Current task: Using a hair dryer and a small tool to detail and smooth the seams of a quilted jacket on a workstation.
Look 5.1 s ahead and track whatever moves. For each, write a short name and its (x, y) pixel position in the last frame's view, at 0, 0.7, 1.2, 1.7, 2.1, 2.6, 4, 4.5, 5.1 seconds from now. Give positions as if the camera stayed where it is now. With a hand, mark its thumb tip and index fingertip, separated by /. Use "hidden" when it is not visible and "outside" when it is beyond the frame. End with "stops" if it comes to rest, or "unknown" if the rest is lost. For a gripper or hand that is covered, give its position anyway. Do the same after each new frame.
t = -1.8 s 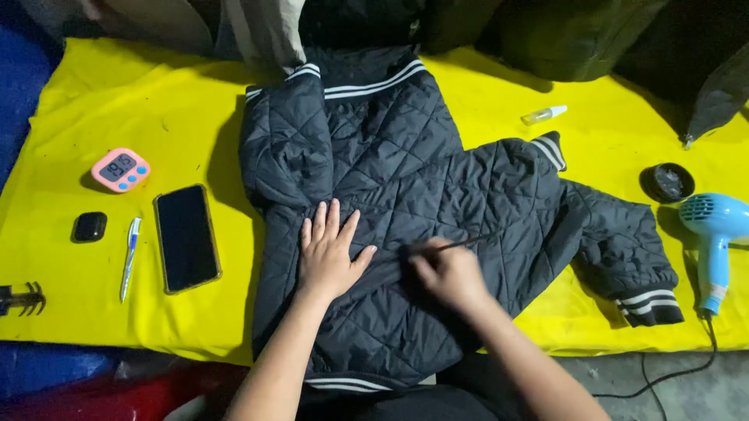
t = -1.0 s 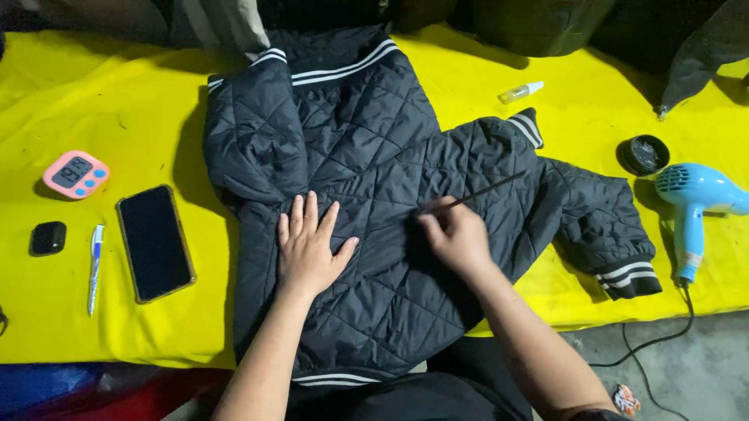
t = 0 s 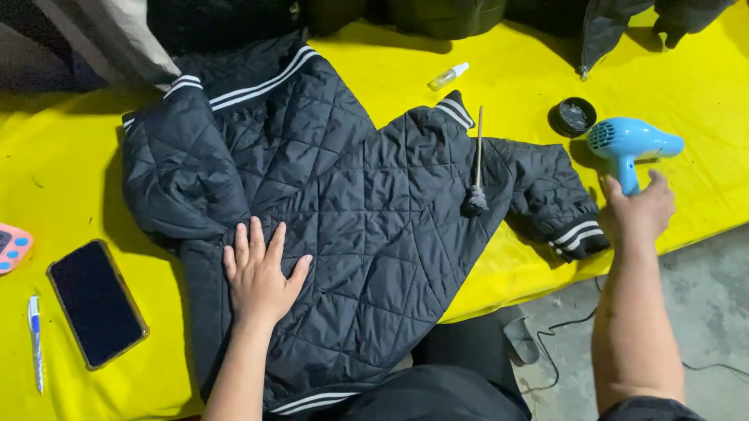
blue hair dryer: (628, 145) (651, 144) (389, 275) (408, 245) (390, 246) (382, 247) (349, 259) (391, 236) (433, 207)
right hand: (609, 179)/(653, 174) (613, 192)/(651, 203) (414, 322)/(428, 312) (431, 288)/(445, 272) (415, 294)/(430, 284) (415, 300)/(427, 280) (383, 313)/(391, 284) (424, 295)/(430, 269) (455, 262)/(468, 243)

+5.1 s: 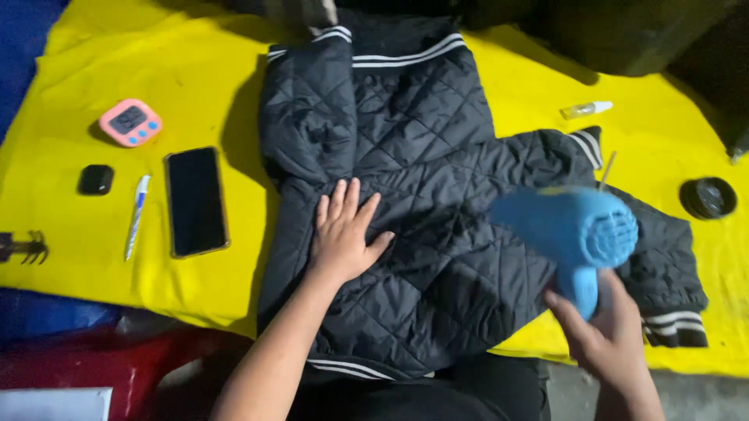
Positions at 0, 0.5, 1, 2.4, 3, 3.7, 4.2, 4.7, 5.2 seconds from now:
blue hair dryer: (573, 232) (531, 260) (556, 227) (564, 231) (570, 233) (661, 219) (507, 249) (514, 232) (479, 258)
left hand: (391, 233)/(377, 195) (388, 236)/(376, 195) (389, 234)/(377, 195) (390, 233)/(375, 194) (390, 234)/(375, 194) (388, 234)/(375, 195) (390, 233)/(377, 194) (388, 236)/(375, 197) (369, 217)/(350, 185)
right hand: (549, 293)/(567, 280) (526, 326)/(533, 303) (534, 294)/(558, 272) (541, 292)/(566, 272) (559, 296)/(586, 305) (610, 280)/(642, 253) (510, 321)/(521, 306) (498, 299)/(516, 251) (477, 322)/(493, 302)

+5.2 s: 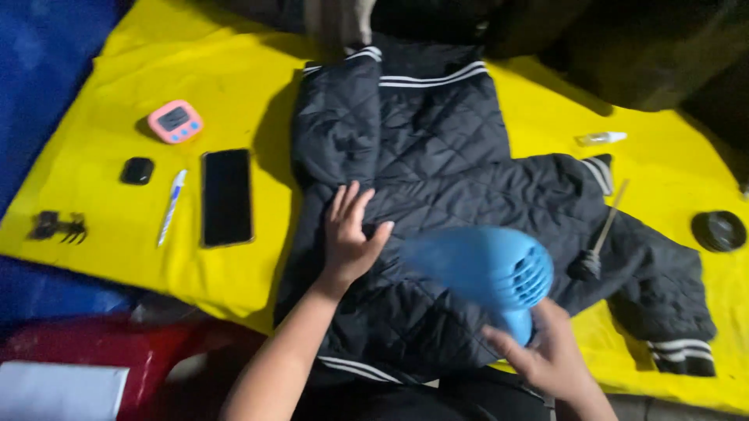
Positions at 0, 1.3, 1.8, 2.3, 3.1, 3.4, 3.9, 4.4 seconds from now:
blue hair dryer: (491, 269) (551, 271) (575, 245) (539, 275) (646, 233) (687, 232) (597, 262) (607, 239)
left hand: (388, 223)/(372, 192) (397, 240)/(398, 216) stops
right hand: (487, 330)/(502, 313) (543, 333)/(550, 318) (558, 308)/(575, 304) (534, 338)/(547, 323) (599, 285)/(639, 271) (630, 284)/(667, 274) (576, 323)/(597, 323) (581, 298)/(612, 305)

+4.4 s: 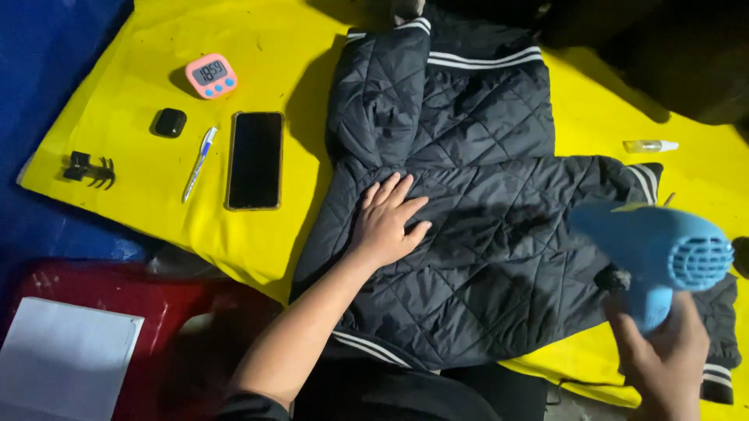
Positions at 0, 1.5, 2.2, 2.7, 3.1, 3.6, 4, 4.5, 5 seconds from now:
blue hair dryer: (651, 248) (533, 261) (505, 255) (502, 222) (503, 233) (614, 242) (665, 249) (639, 268) (593, 252)
left hand: (427, 224)/(427, 200) (424, 220)/(426, 195) (342, 166)/(358, 154) (369, 178)/(372, 163) (373, 187)/(381, 173) (426, 228)/(427, 202) stops
right hand: (612, 305)/(644, 316) (527, 330)/(544, 319) (504, 316)/(518, 305) (488, 286)/(503, 270) (492, 294)/(516, 294) (589, 301)/(607, 287) (624, 304)/(665, 286) (604, 326)/(629, 302) (575, 313)/(593, 296)

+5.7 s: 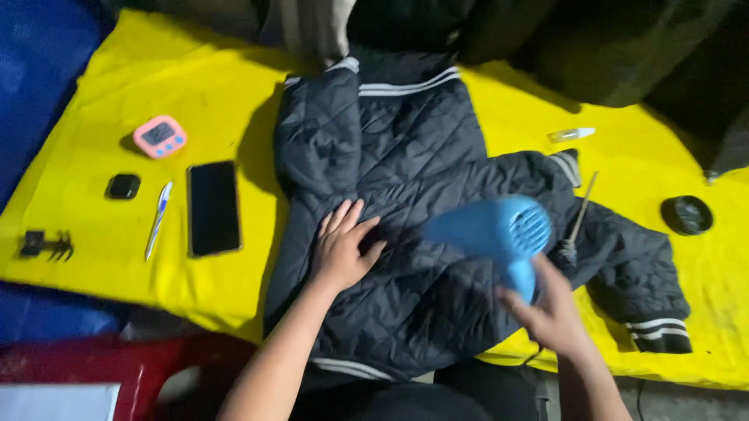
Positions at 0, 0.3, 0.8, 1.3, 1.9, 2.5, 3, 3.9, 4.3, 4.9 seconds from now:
blue hair dryer: (497, 233) (490, 251) (476, 237) (419, 244) (448, 244) (540, 205) (554, 246) (554, 243) (514, 270) (556, 247)
left hand: (384, 243)/(379, 220) (382, 242)/(379, 218) (313, 205)/(319, 188) (298, 202)/(314, 189) (308, 207)/(319, 195) (374, 240)/(374, 224) stops
right hand: (501, 291)/(511, 263) (503, 316)/(509, 293) (475, 299)/(484, 269) (436, 304)/(442, 280) (455, 314)/(464, 279) (516, 267)/(541, 232) (550, 309)/(563, 278) (542, 308)/(554, 277) (525, 334)/(532, 311) (548, 308)/(564, 287)

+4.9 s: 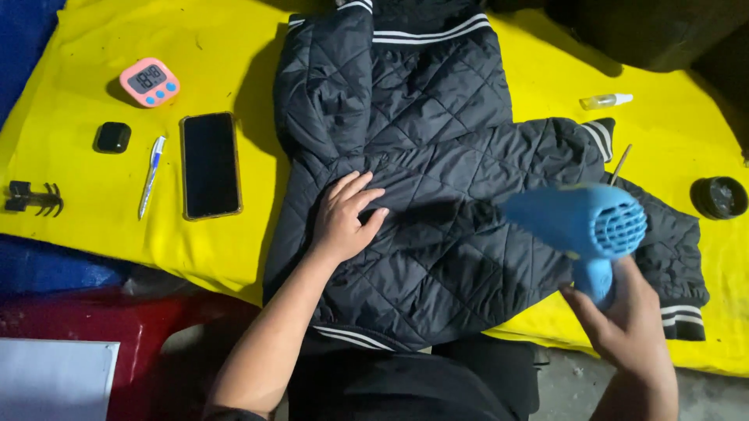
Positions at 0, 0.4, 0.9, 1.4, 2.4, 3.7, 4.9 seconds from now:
blue hair dryer: (582, 226) (563, 239) (564, 222) (541, 227) (486, 206) outside hidden
left hand: (384, 210)/(384, 194) (384, 209)/(384, 192) (384, 210)/(383, 193) (390, 211)/(384, 193) (366, 191)/(355, 169) (388, 212)/(379, 180) (414, 192)/(406, 153)
right hand: (565, 289)/(585, 269) (560, 302)/(572, 281) (549, 285)/(567, 276) (536, 296)/(550, 278) (479, 271)/(496, 242) (744, 240)/outside (416, 207)/(425, 162)

